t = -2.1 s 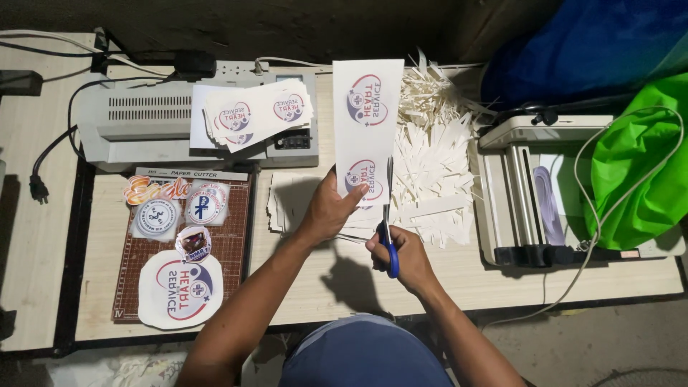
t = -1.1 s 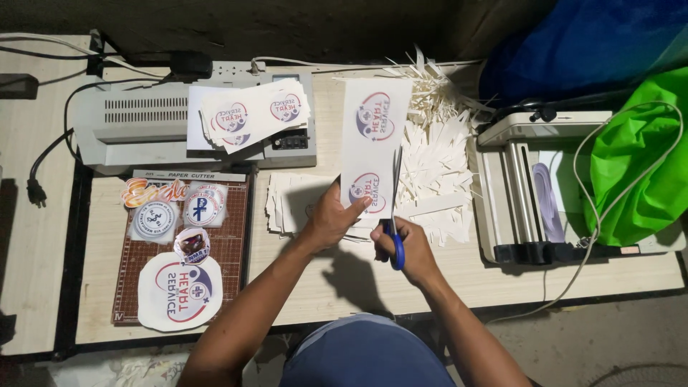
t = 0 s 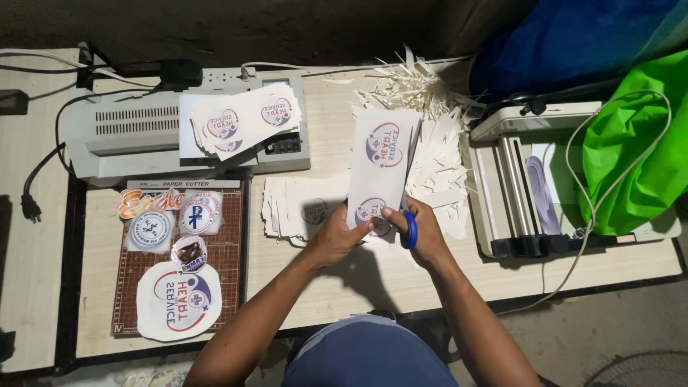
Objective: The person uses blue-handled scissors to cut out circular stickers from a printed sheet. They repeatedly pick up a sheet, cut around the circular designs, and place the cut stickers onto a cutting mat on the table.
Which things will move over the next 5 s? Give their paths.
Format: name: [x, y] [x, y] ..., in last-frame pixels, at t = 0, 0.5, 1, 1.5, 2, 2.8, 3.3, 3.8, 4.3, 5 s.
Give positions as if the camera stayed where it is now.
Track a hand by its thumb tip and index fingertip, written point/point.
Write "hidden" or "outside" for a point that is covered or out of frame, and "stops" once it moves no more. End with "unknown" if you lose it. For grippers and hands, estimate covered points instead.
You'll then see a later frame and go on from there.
blue-handled scissors: [407, 197] [410, 191] [411, 186] [466, 168] [420, 182] [379, 218] [382, 215] [392, 203] [418, 187] [377, 228]
white sheet with two Heart Service logos: [382, 175] [383, 176] [383, 178] [373, 191] [339, 188] [319, 167] [321, 166] [336, 172] [366, 165] [343, 124]
left hand: [374, 223]/[376, 207] [377, 224]/[379, 209] [375, 225]/[376, 213] [334, 205]/[337, 187] [377, 203]/[375, 197] [358, 172]/[356, 163] [361, 173]/[360, 164] [372, 188]/[372, 188] [368, 214]/[373, 202] [350, 170]/[344, 155]
right hand: [385, 209]/[379, 205] [386, 206]/[380, 204] [389, 203]/[386, 202] [427, 193]/[436, 189] [389, 205]/[391, 205] [361, 240]/[365, 244] [361, 237]/[369, 244] [370, 224]/[377, 233] [389, 213]/[394, 212] [358, 252]/[361, 247]

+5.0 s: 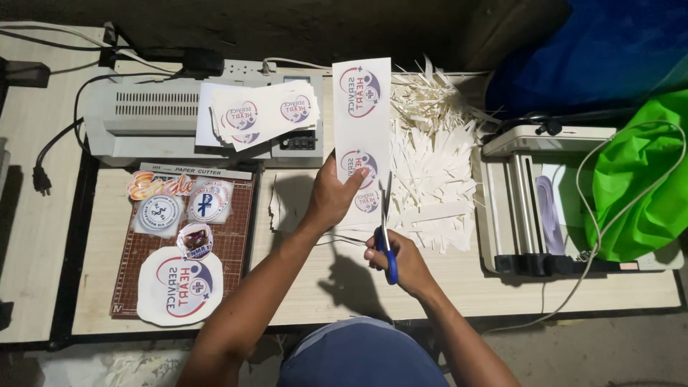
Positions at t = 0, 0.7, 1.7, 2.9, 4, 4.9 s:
blue-handled scissors: [386, 230] [386, 224] [395, 211] [410, 197] [460, 169] [438, 195]
white sheet with two Heart Service logos: [361, 125] [366, 125] [382, 145] [393, 159] [406, 194] [327, 157]
left hand: [365, 171]/[360, 156] [369, 170]/[366, 155] [380, 187]/[374, 168] [388, 203]/[385, 181] [391, 227]/[390, 203] [287, 166]/[285, 161]
right hand: [366, 253]/[369, 248] [365, 244]/[371, 249] [373, 230]/[376, 235] [386, 212]/[384, 219] [429, 186]/[428, 186] [412, 212]/[412, 213]

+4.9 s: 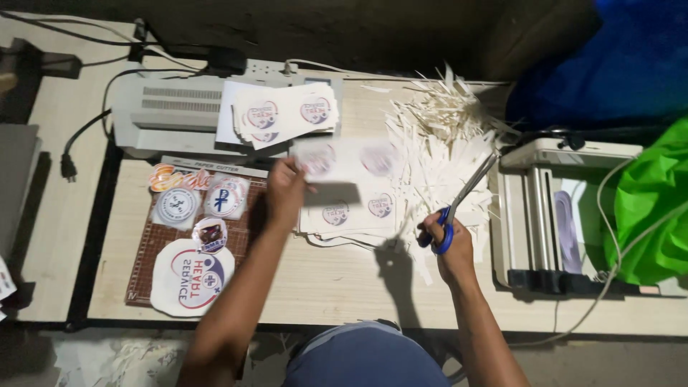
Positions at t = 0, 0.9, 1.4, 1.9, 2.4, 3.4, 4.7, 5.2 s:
blue-handled scissors: [456, 205] [443, 222] [439, 228] [436, 229] [449, 216] [436, 198] [416, 218] [433, 210]
white sheet with two Heart Service logos: [346, 160] [288, 109] stops
white sheet with two Heart Service logos: [356, 210] [356, 210] [356, 210] [361, 204] [377, 212] [358, 182] [366, 156] [384, 168]
left hand: [306, 167]/[304, 162] [274, 129]/[266, 120] [330, 213]/[321, 191] [333, 199]/[331, 194] [345, 191]/[345, 184] [392, 199]/[390, 191] [404, 173]/[403, 167] [420, 191]/[417, 189]
right hand: [428, 220]/[427, 221] [420, 237]/[418, 239] [415, 244]/[413, 246] [413, 244]/[410, 247] [424, 227]/[425, 227] [411, 212]/[413, 211] [392, 235]/[396, 241] [408, 223]/[411, 231]

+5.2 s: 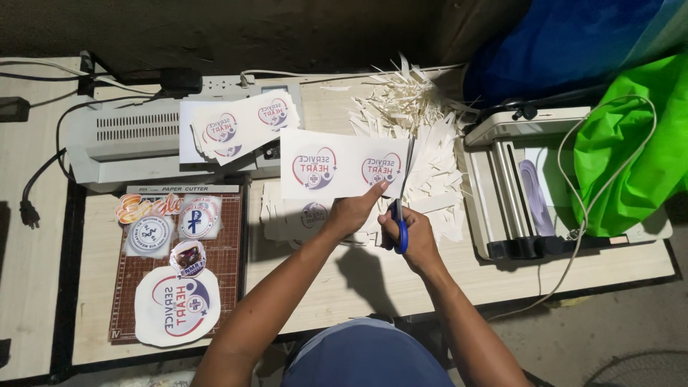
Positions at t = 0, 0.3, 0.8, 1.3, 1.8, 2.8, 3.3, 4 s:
blue-handled scissors: [402, 200] [419, 195] [430, 183] [379, 223] [378, 216] [388, 204] [391, 203] [401, 186]
white sheet with two Heart Service logos: [345, 167] [344, 161] [385, 150] [348, 117] [354, 116] [369, 135] [371, 137] [381, 150]
left hand: [385, 184]/[383, 182] [381, 189]/[378, 181] [385, 198]/[378, 188] [354, 168]/[348, 160] [359, 169]/[351, 165] [368, 185]/[364, 169] [370, 188]/[366, 171] [375, 197]/[373, 182]
right hand: [379, 217]/[384, 225] [398, 210]/[391, 213] [399, 201]/[404, 200] [361, 246]/[365, 239] [360, 238]/[365, 240] [367, 225]/[370, 229] [369, 223]/[374, 230] [377, 201]/[375, 210]

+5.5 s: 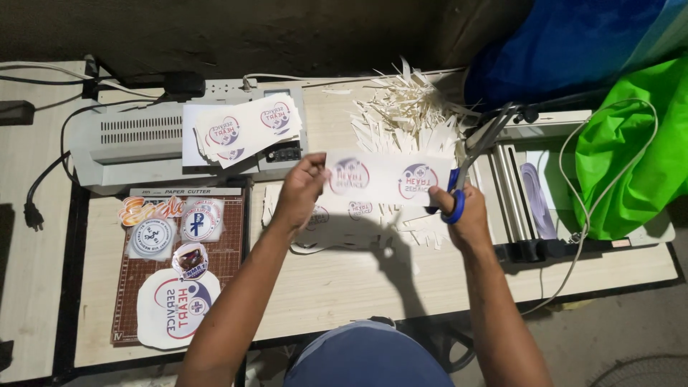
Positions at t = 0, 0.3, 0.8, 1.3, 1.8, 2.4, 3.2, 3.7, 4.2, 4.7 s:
blue-handled scissors: [467, 164] [441, 173] [392, 212] [375, 220] [378, 215] [398, 203] [423, 192] [379, 228] [379, 225] [382, 221]
white sheet with two Heart Service logos: [385, 178] [363, 180] [317, 170] [315, 168] [318, 167] [345, 172] [381, 158] [349, 130] [353, 132] [358, 136]
left hand: [329, 174]/[330, 159] [365, 212]/[367, 199] [358, 178]/[356, 171] [356, 175]/[355, 169] [362, 174]/[362, 172] [382, 190]/[380, 195] [384, 201]/[378, 187] [355, 174]/[350, 160] [358, 176]/[354, 162] [362, 180]/[358, 164]
right hand: [432, 190]/[436, 191] [407, 195]/[407, 191] [373, 231]/[372, 227] [356, 241]/[360, 243] [358, 237]/[366, 243] [375, 222]/[381, 231] [393, 207]/[395, 208] [360, 251]/[363, 248] [361, 247]/[365, 250] [362, 242]/[367, 248]

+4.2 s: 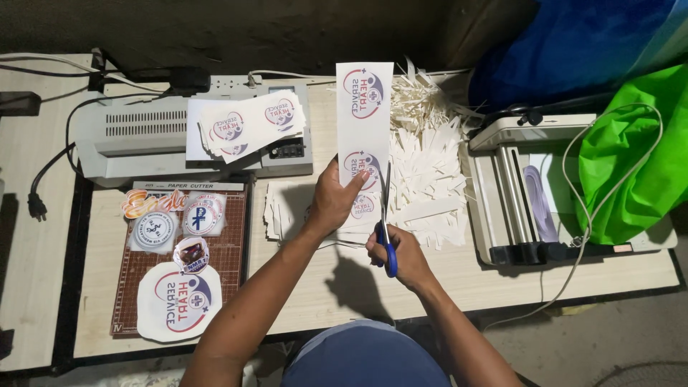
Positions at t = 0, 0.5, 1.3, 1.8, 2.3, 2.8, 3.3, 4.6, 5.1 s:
blue-handled scissors: [385, 223] [389, 219] [395, 208] [408, 194] [406, 193] [421, 181] [461, 165] [402, 199] [400, 205]
white sheet with two Heart Service logos: [363, 128] [368, 132] [378, 146] [388, 157] [385, 159] [395, 173] [403, 204] [259, 117] [259, 115]
left hand: [367, 173]/[363, 159] [371, 176]/[367, 161] [379, 188]/[373, 171] [383, 200]/[381, 184] [381, 201]/[380, 186] [389, 215]/[387, 197] [386, 238]/[387, 217] [222, 124]/[213, 122] [245, 127]/[229, 118]
right hand: [367, 244]/[370, 247] [368, 240]/[373, 245] [374, 226]/[381, 236] [384, 207]/[381, 212] [383, 206]/[383, 217] [396, 197]/[391, 200] [428, 179]/[429, 173] [385, 219]/[384, 224] [385, 225]/[385, 230]

